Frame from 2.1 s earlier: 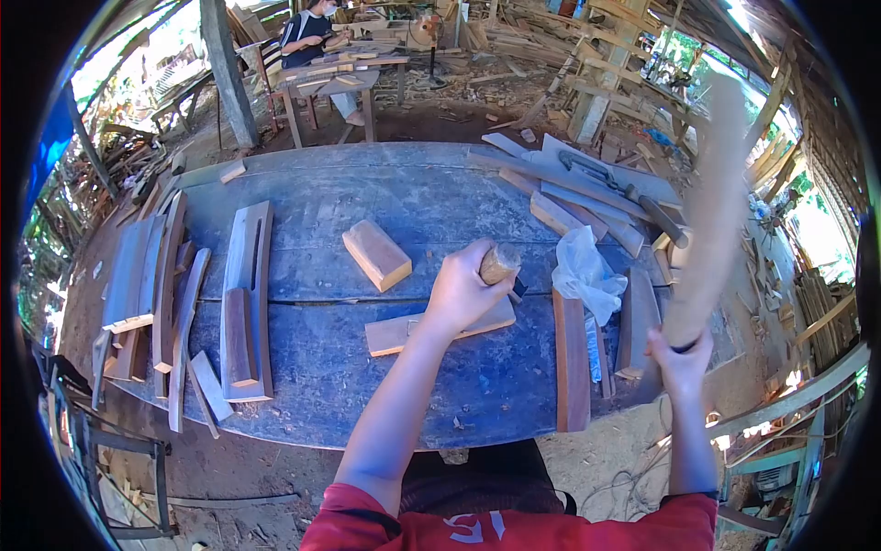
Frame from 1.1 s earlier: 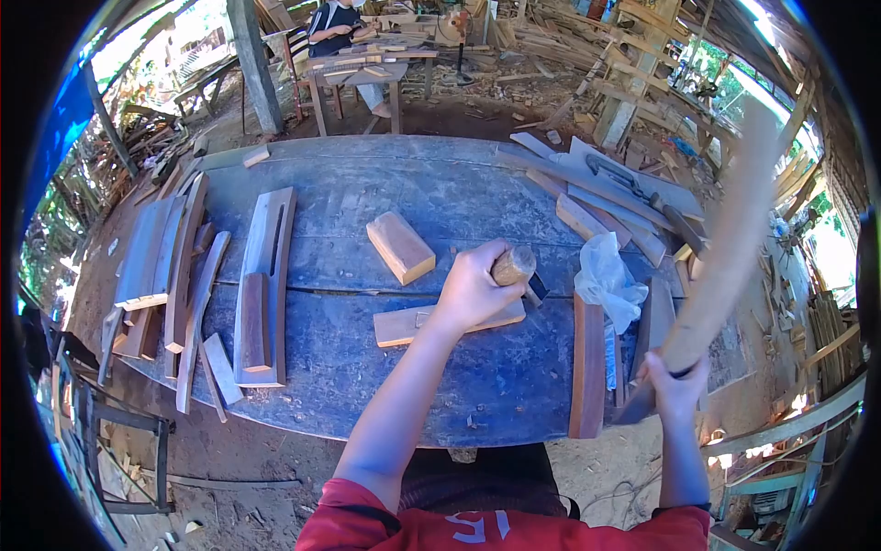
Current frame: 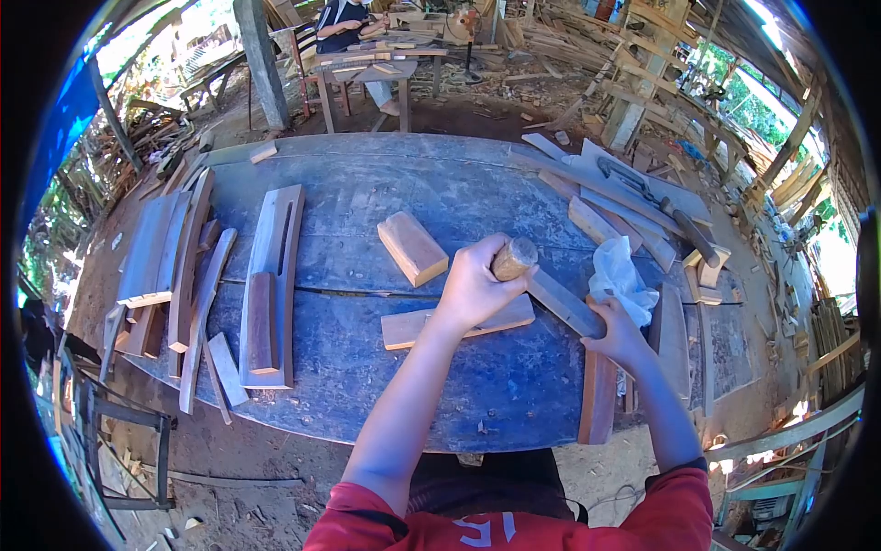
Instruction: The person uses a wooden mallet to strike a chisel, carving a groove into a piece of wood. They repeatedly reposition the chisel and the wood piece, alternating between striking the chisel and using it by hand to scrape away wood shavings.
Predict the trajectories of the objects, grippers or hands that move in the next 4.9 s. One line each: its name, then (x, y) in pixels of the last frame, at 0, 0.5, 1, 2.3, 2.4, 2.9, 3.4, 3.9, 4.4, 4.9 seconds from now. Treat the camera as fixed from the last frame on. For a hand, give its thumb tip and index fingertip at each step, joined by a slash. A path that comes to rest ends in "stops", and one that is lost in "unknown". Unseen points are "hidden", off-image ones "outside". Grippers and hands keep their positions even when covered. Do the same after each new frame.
wooden-handled chisel: (509, 264) (508, 264) (479, 297) (536, 325) (537, 321) (531, 314) (500, 286) (491, 287) (500, 266) (496, 278)
flat wood piece with groove: (458, 322) (458, 322) (430, 319) (476, 339) (476, 343) stops
left hand: (534, 271)/(516, 260) (532, 276)/(514, 260) (424, 341)/(404, 297) (457, 358)/(452, 319) (459, 360)/(457, 321) (460, 364)/(467, 327) (461, 363)/(465, 325) (461, 364)/(465, 322) (523, 282)/(514, 257) (520, 283)/(512, 274)
right hand: (585, 342)/(594, 303) (546, 286)/(565, 207) (503, 280)/(506, 262) (571, 343)/(578, 312) (573, 337)/(583, 307) (576, 323)/(576, 295) (534, 283)/(525, 258) (480, 288)/(465, 231) (472, 289)/(466, 210) (572, 335)/(591, 306)

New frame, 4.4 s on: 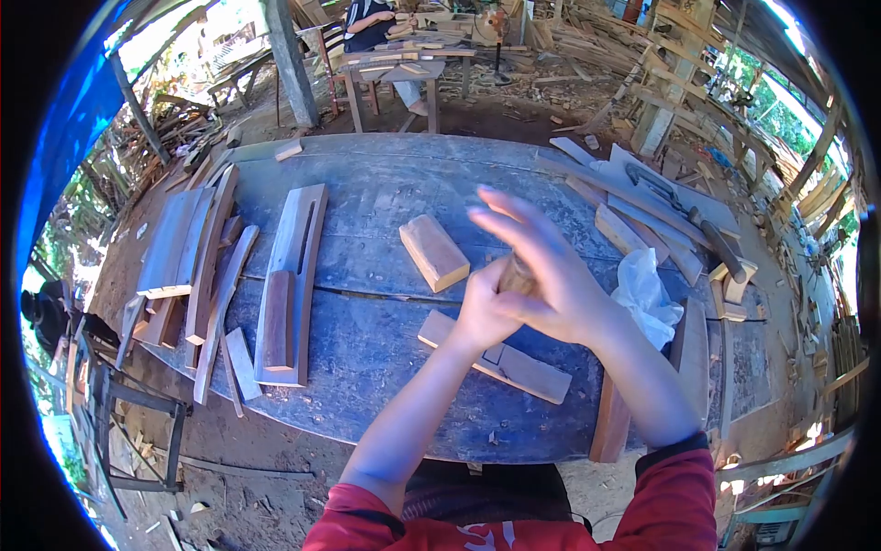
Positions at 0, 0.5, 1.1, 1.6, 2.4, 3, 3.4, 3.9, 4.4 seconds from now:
long wooden plank mallet: (588, 317) (594, 319) (641, 226) (678, 223) (592, 272) (632, 313) (630, 304) (637, 328) (637, 328)
wooden-handled chisel: (516, 280) (513, 290) (521, 274) (522, 273) (520, 280) (520, 277) (519, 278) (509, 295) (529, 296)
left hand: (541, 296)/(534, 268) (538, 296)/(530, 286) (543, 276)/(529, 277) (544, 277)/(532, 276) (542, 285)/(534, 274) (541, 284)/(533, 276) (541, 286)/(533, 276) (506, 325)/(494, 287) (472, 367)/(455, 318)
right hand: (483, 304)/(481, 221) (592, 349)/(613, 320) (647, 322)/(671, 290) (699, 352)/(705, 296) (646, 375)/(655, 311) (633, 342)/(652, 317) (623, 312)/(645, 274) (499, 244)/(505, 243) (577, 227)/(577, 230)

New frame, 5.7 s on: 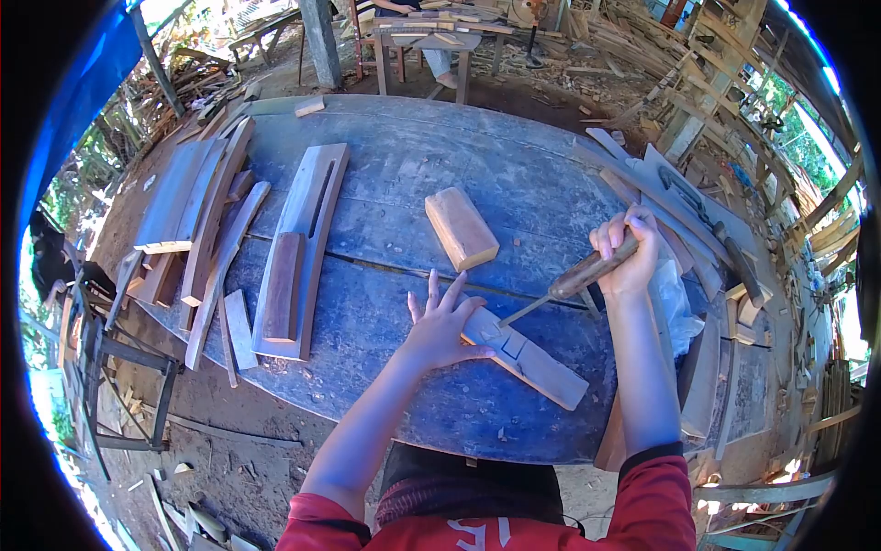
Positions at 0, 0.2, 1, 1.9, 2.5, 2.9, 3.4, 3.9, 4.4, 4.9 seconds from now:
long wooden plank mallet: (662, 342) (662, 342) (662, 342) (662, 342) (663, 324) (666, 282) (693, 251) (779, 202) (716, 215) (672, 248)
right hand: (635, 220)/(630, 221) (629, 220)/(625, 222) (609, 220)/(610, 215) (571, 293)/(583, 228) (653, 358)/(672, 355) (676, 360)/(700, 335) (718, 371)/(752, 342) (737, 344)/(780, 305) (725, 351)/(763, 310) (718, 356)/(752, 323)

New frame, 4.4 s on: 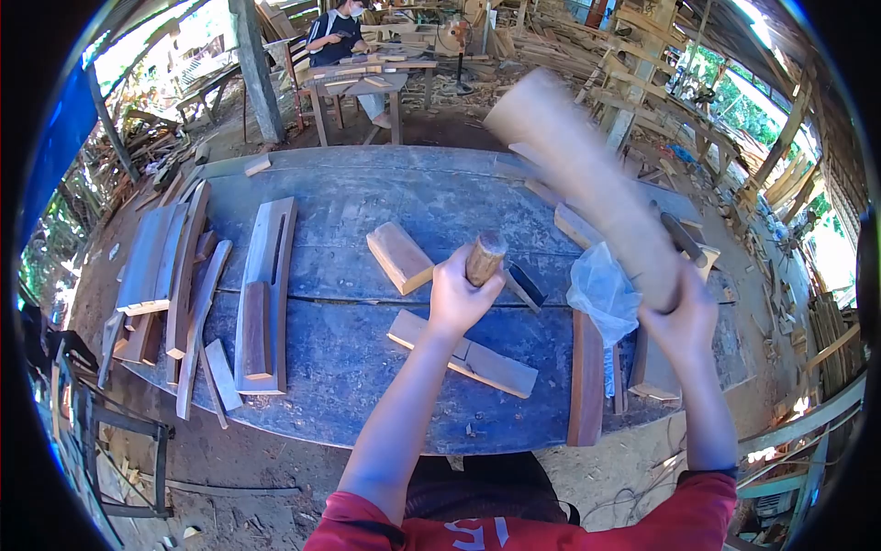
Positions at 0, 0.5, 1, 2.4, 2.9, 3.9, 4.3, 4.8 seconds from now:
long wooden plank mallet: (595, 190) (560, 228) (588, 292) (568, 311) stops
wooden-handled chisel: (482, 264) (485, 265) (484, 267) (471, 280) (492, 286) (490, 283) (494, 283) (498, 286)
left hand: (498, 264)/(487, 262) (504, 270)/(490, 256) (499, 266)/(487, 264) (445, 369)/(422, 309) (446, 372)/(424, 314) unknown
right hand: (645, 304)/(671, 258) (639, 311)/(664, 273) (600, 343)/(613, 323) (475, 228)/(480, 232) (523, 228)/(521, 240) (526, 223)/(522, 234) (530, 224)/(527, 232) (535, 227)/(532, 236)

